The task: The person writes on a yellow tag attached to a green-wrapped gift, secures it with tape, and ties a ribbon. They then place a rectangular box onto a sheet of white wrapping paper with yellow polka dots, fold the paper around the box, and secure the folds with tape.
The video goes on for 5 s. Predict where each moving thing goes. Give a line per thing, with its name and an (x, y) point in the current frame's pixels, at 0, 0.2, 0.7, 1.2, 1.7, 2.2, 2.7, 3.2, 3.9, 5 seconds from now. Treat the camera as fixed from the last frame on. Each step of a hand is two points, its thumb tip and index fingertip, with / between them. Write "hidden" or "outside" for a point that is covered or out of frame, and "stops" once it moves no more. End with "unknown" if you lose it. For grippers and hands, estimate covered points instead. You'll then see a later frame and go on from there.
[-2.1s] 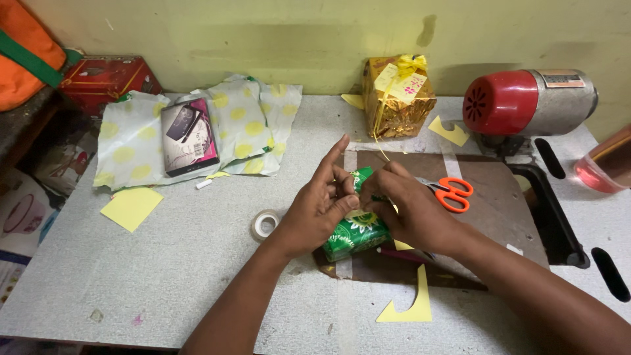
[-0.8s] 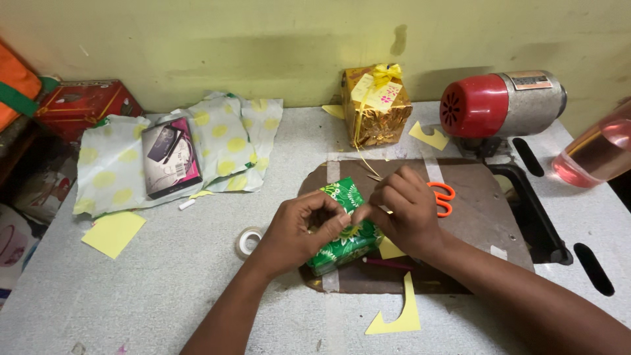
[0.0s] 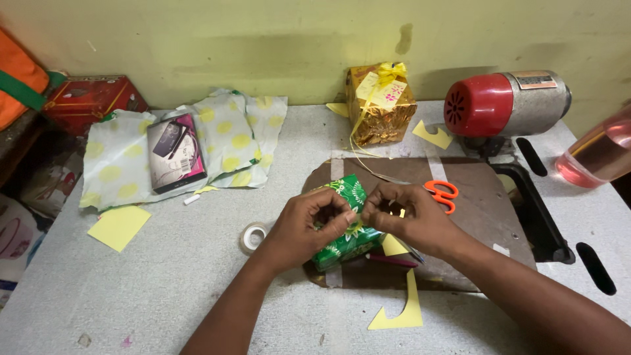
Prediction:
left hand: (352, 219)/(346, 220) (350, 212)/(351, 210) (346, 207)/(347, 196) (351, 210)/(351, 202) (343, 203)/(346, 175) (346, 204)/(347, 174) (347, 206)/(347, 172) (346, 209)/(347, 175) (334, 198)/(333, 163) (311, 209)/(317, 147)
right hand: (366, 218)/(367, 218) (366, 214)/(367, 215) (360, 212)/(367, 213) (364, 199)/(370, 199) (365, 211)/(369, 211) (358, 217)/(366, 216) (354, 219)/(365, 222) (348, 219)/(364, 197) (364, 211)/(368, 191) (360, 224)/(355, 200)

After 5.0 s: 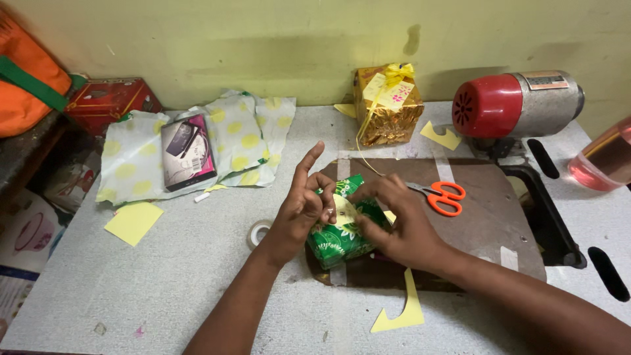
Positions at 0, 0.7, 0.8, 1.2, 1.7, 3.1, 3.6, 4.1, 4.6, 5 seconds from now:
left hand: (311, 207)/(320, 147) (340, 216)/(330, 152) (342, 219)/(334, 153) (340, 211)/(333, 155) (341, 215)/(331, 149) (320, 204)/(312, 208) (319, 206)/(311, 209) (319, 208)/(303, 211) (316, 209)/(302, 213) (313, 211)/(300, 213)
right hand: (361, 223)/(357, 200) (355, 233)/(348, 219) (352, 231)/(350, 219) (362, 210)/(350, 192) (348, 215)/(354, 207) (334, 198)/(329, 195) (329, 200)/(331, 197) (330, 206)/(333, 196) (325, 192)/(334, 176) (327, 195)/(334, 180)

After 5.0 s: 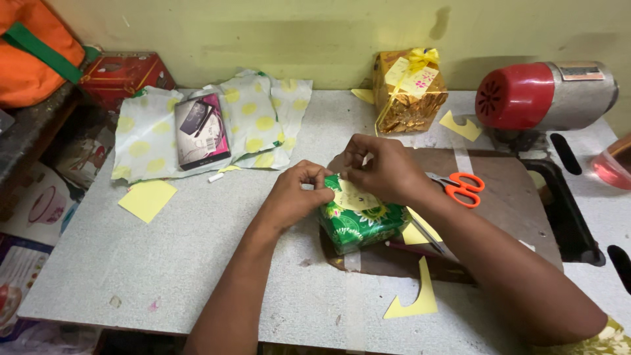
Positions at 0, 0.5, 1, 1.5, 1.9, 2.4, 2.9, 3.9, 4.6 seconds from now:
green-wrapped gift with yellow tag: (362, 211) (362, 211) (362, 211) (365, 201) (388, 165) (386, 165) (374, 148) (381, 158) (360, 174)
left hand: (330, 195)/(316, 197) (342, 181)/(336, 169) (335, 170)/(331, 168) (318, 164)/(324, 155) (360, 198)/(349, 149) (367, 192)/(351, 159) (355, 180)/(334, 149) (358, 175)/(346, 156) (354, 172)/(339, 146)
right hand: (345, 180)/(353, 165) (389, 189)/(372, 179) (400, 200)/(387, 180) (381, 238)/(378, 149) (376, 210)/(429, 157) (378, 213)/(399, 158) (396, 203)/(404, 171) (396, 211)/(423, 124) (395, 218)/(398, 148)

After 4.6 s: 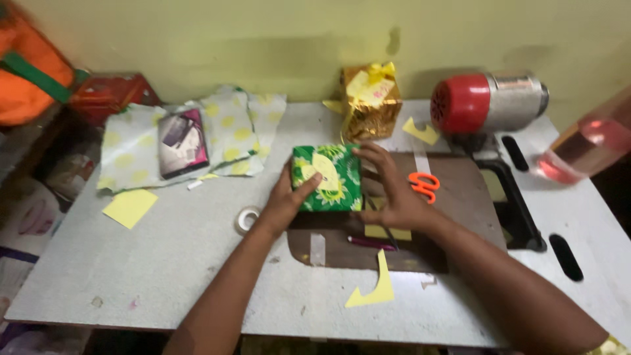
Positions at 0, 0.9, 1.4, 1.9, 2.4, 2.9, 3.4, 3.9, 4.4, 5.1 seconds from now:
green-wrapped gift with yellow tag: (326, 178) (332, 189) (342, 202) (350, 210) (345, 205) stops
purple marker pen: (373, 243) (413, 189) (382, 185) (384, 192) (383, 202) (374, 211) (370, 211) (373, 203) (374, 203) (371, 198)
left hand: (319, 177)/(307, 154) (329, 206)/(298, 143) (337, 210)/(317, 160) (343, 212)/(323, 164) (339, 207)/(321, 166) (335, 192)/(318, 164) stops
right hand: (356, 216)/(352, 152) (391, 206)/(395, 197) (367, 191)/(365, 184) (367, 198)/(366, 190) (372, 212)/(369, 204) (356, 219)/(358, 213) (355, 221)/(355, 215) (358, 217)/(358, 212) (356, 215)/(357, 214) (352, 209)/(354, 205)

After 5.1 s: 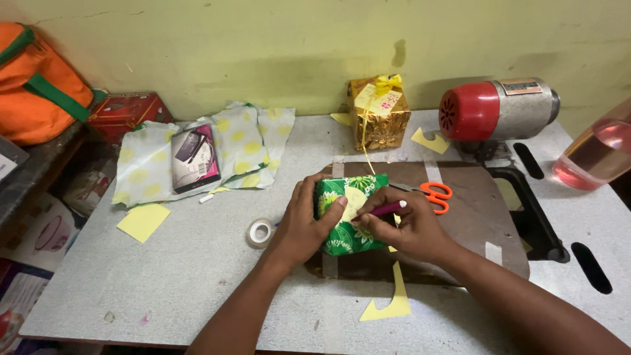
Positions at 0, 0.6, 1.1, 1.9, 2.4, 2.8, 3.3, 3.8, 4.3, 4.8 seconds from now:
green-wrapped gift with yellow tag: (351, 213) (351, 213) (354, 212) (353, 212) (352, 212) (359, 216) (363, 219) stops
purple marker pen: (383, 209) (381, 209) (382, 208) (381, 209) (387, 208) (397, 198) (399, 195) (394, 198) (397, 199) (400, 199)
right hand: (363, 221)/(364, 216) (363, 219)/(364, 216) (364, 219)/(365, 215) (364, 222)/(366, 217) (371, 221)/(368, 219) (379, 206)/(380, 199) (379, 203)/(380, 199) (377, 207)/(376, 198) (377, 209)/(379, 201) (381, 209)/(381, 203)

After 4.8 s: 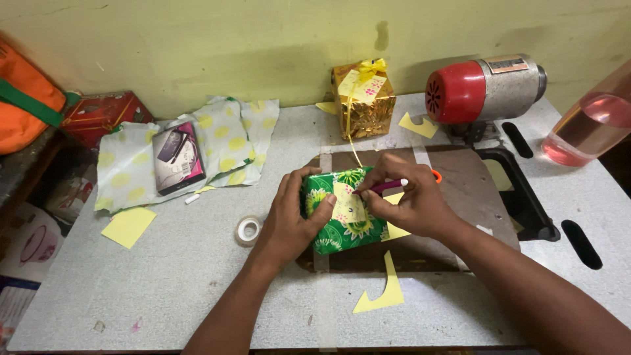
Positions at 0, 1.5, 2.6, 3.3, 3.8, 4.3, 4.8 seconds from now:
green-wrapped gift with yellow tag: (344, 210) (345, 210) (304, 175) (298, 130) (296, 135) stops
purple marker pen: (385, 185) (386, 182) (344, 181) hidden hidden (360, 184) (360, 184)
roll of clear tape: (247, 230) (247, 230) (247, 230) (247, 230) (247, 230) (244, 225) (330, 181)
white pen cap: (192, 198) (192, 198) (192, 198) (192, 198) (192, 198) (192, 198) (210, 206)
left hand: (332, 200)/(316, 170) (335, 200)/(318, 171) (281, 172)/(279, 156) (285, 130)/(269, 127) (254, 155)/(243, 142) (144, 219)/(139, 213) (194, 212)/(190, 197)
right hand: (366, 197)/(366, 190) (367, 193)/(367, 189) (344, 199)/(345, 170) (349, 187)/(354, 177) (345, 186)/(350, 174) (241, 255)/(219, 218) (324, 201)/(318, 173)

